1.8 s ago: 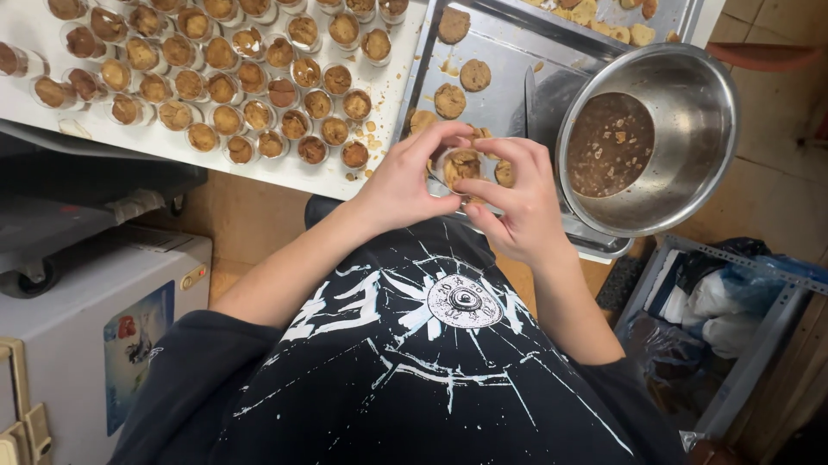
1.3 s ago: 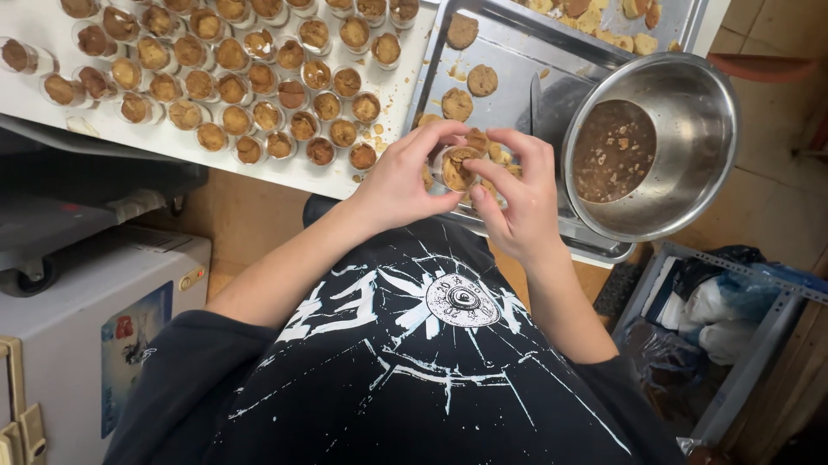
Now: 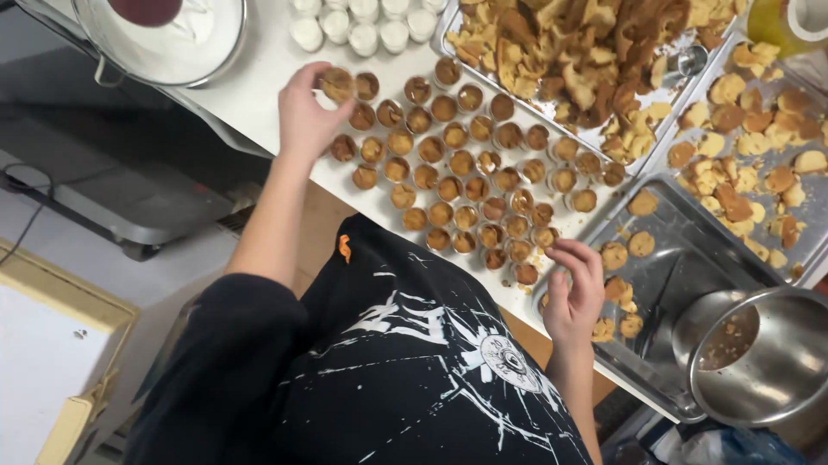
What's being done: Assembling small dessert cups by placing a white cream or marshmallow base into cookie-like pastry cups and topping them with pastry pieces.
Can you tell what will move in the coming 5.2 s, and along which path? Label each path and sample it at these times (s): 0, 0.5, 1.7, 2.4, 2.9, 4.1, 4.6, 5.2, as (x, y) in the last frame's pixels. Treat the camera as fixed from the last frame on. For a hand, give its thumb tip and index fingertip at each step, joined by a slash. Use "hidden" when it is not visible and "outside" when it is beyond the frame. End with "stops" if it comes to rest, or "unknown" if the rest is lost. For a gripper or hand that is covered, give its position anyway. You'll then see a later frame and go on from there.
clear cup of white cream: (307, 35) (307, 35) (328, 56) (582, 299) (587, 309) (587, 308) (588, 318) (592, 328)
round soaked cake slice: (640, 243) (640, 243) (640, 243) (637, 236) (625, 236) (603, 314) (613, 334) (614, 343)
left hand: (353, 101)/(332, 66) (321, 63)/(306, 43) (343, 77)/(294, 25) (578, 320)/(593, 272) (583, 330)/(595, 294) (582, 323)/(605, 291) (582, 338)/(607, 302) (588, 352)/(616, 316)
right hand: (552, 269)/(548, 253) (549, 252)/(544, 241) (578, 301)/(581, 289) (634, 237)/(660, 232) (621, 234)/(641, 229) (600, 308)/(616, 299) (584, 356)/(605, 340) (577, 388)/(607, 342)

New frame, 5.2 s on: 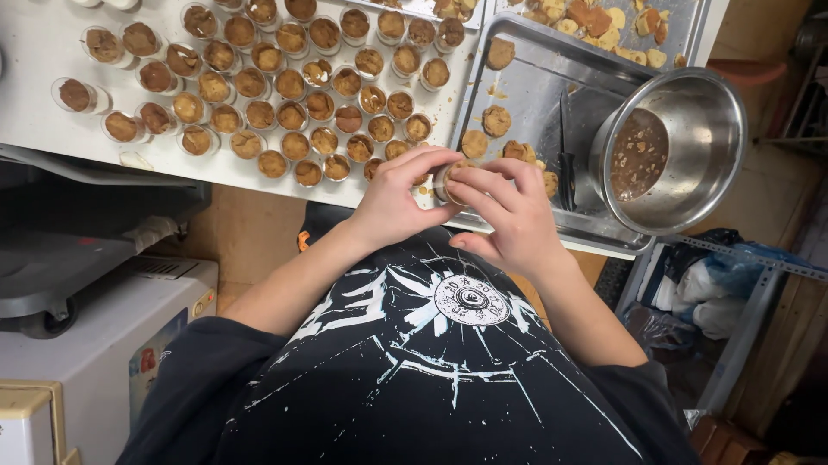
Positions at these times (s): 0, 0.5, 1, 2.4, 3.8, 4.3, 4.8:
clear cup of white cream: (450, 183) (458, 183) (463, 186) (456, 181) (164, 14) (185, 19) (188, 1)
round soaked cake slice: (458, 181) (467, 183) (472, 185) (457, 181) (165, 12) (187, 16) (187, 0)
left hand: (454, 208)/(459, 157) (459, 210)/(465, 157) (462, 211)/(468, 159) (449, 207)/(452, 159) (171, 24)/outside (191, 41)/(185, 7) (172, 32)/outside
right hand: (444, 244)/(453, 184) (470, 242)/(482, 195) (469, 248)/(483, 201) (537, 209)/(519, 170) (436, 127)/(434, 129) (425, 140)/(426, 140) (420, 147)/(422, 144)

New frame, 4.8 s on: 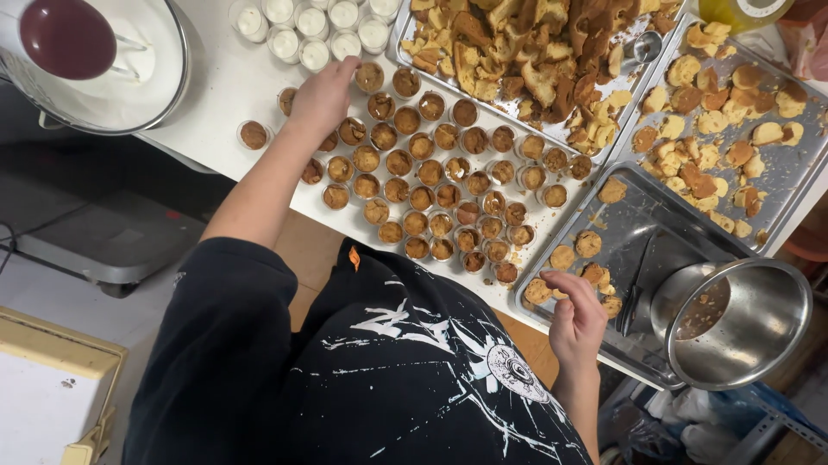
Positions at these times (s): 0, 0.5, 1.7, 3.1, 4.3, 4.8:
clear cup of white cream: (314, 56) (317, 53) (579, 300) (585, 279) (606, 295) (615, 308)
round soaked cake slice: (587, 243) (587, 243) (598, 241) (606, 261) (633, 301) (652, 325)
left hand: (343, 91)/(354, 62) (341, 70)/(320, 44) (574, 315)/(580, 280) (584, 295)/(582, 264) (609, 314)/(614, 279) (620, 324)/(624, 292)
right hand: (558, 294)/(548, 277) (559, 288)/(548, 271) (584, 244)/(602, 223) (597, 260)/(601, 253) (626, 295)/(635, 282) (639, 316)/(656, 309)

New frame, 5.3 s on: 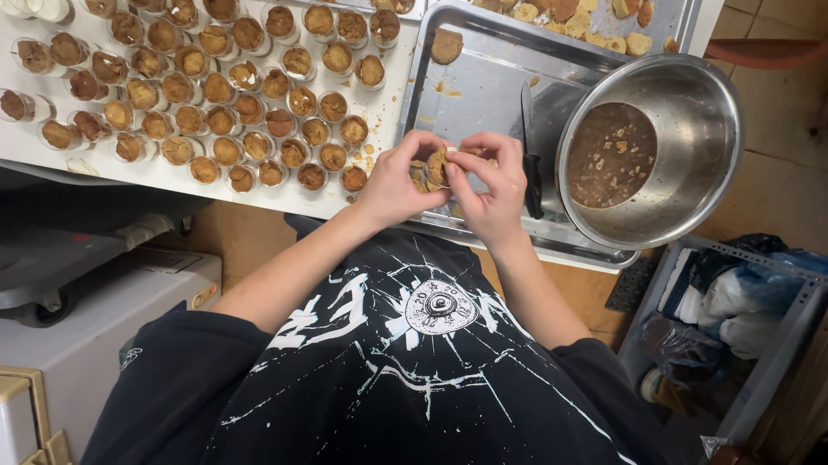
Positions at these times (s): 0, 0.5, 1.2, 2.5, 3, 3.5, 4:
clear cup of white cream: (436, 172) (447, 168) (452, 172) (455, 171) (459, 171) stops
round soaked cake slice: (437, 168) (452, 163) (455, 170) (461, 170) stops
left hand: (452, 190)/(442, 146) (459, 191)/(450, 143) (460, 196)/(457, 145) (462, 194)/(456, 147) (460, 197)/(457, 147) stops
right hand: (449, 168)/(450, 154) (468, 183)/(470, 165) (456, 217)/(459, 168) (470, 210)/(475, 174) (460, 223)/(465, 170) (468, 221)/(471, 185) (458, 225)/(464, 180)

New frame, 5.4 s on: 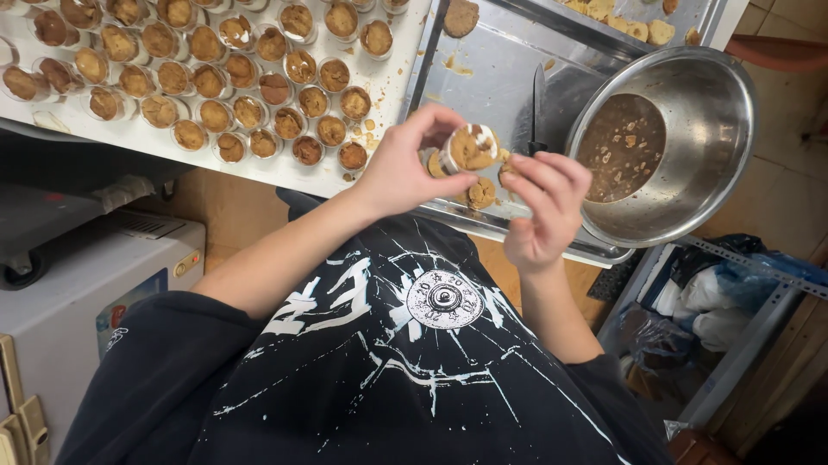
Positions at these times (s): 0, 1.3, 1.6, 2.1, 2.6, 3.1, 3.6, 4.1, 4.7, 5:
clear cup of white cream: (470, 150) (437, 125) (434, 127) (469, 184) (462, 160) (453, 147) (408, 143) (401, 142) (422, 171) (432, 170)
round soaked cake slice: (474, 147) (440, 105) (439, 108) (474, 186) (467, 160) (457, 146) (409, 142) (403, 141) (423, 173) (434, 170)
left hand: (471, 183)/(464, 134) (404, 99)/(460, 114) (396, 84)/(467, 116) (442, 206)/(480, 150) (443, 186)/(472, 135) (440, 168)/(456, 120) (399, 167)/(404, 117) (393, 165)/(395, 119) (410, 207)/(424, 138) (427, 208)/(432, 140)
right hand: (504, 219)/(501, 176) (535, 201)/(534, 149) (514, 197)/(512, 154) (513, 216)/(505, 154) (535, 216)/(488, 172) (573, 164)/(513, 157) (478, 152)/(496, 124) (478, 136)/(535, 102) (487, 157)/(508, 170) (449, 251)/(455, 187)

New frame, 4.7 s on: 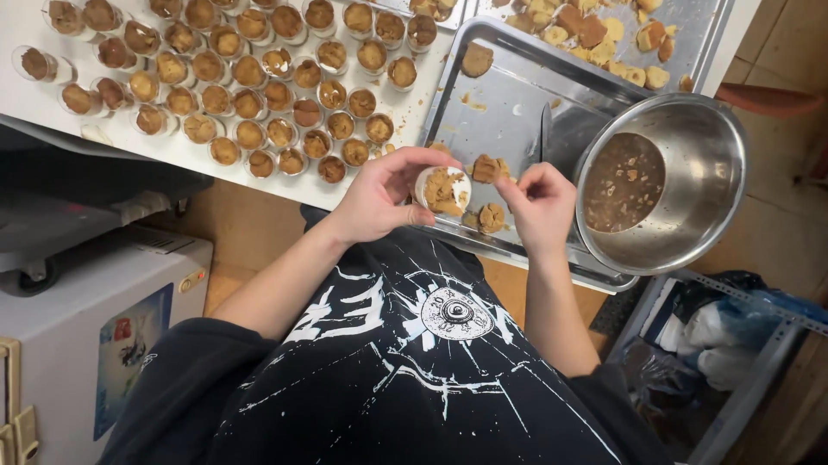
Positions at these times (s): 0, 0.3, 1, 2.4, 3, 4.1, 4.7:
left hand: (430, 222)/(445, 161) (446, 223)/(453, 162) (445, 227)/(455, 168) (449, 232)/(457, 174) (445, 232)/(454, 173) (452, 227)/(455, 170) (449, 224)/(450, 166)
right hand: (498, 183)/(517, 196) (468, 260)/(473, 203) (462, 262)/(471, 207) (452, 263)/(461, 194) (490, 267)/(492, 216) (440, 263)/(457, 197) (442, 253)/(454, 177)

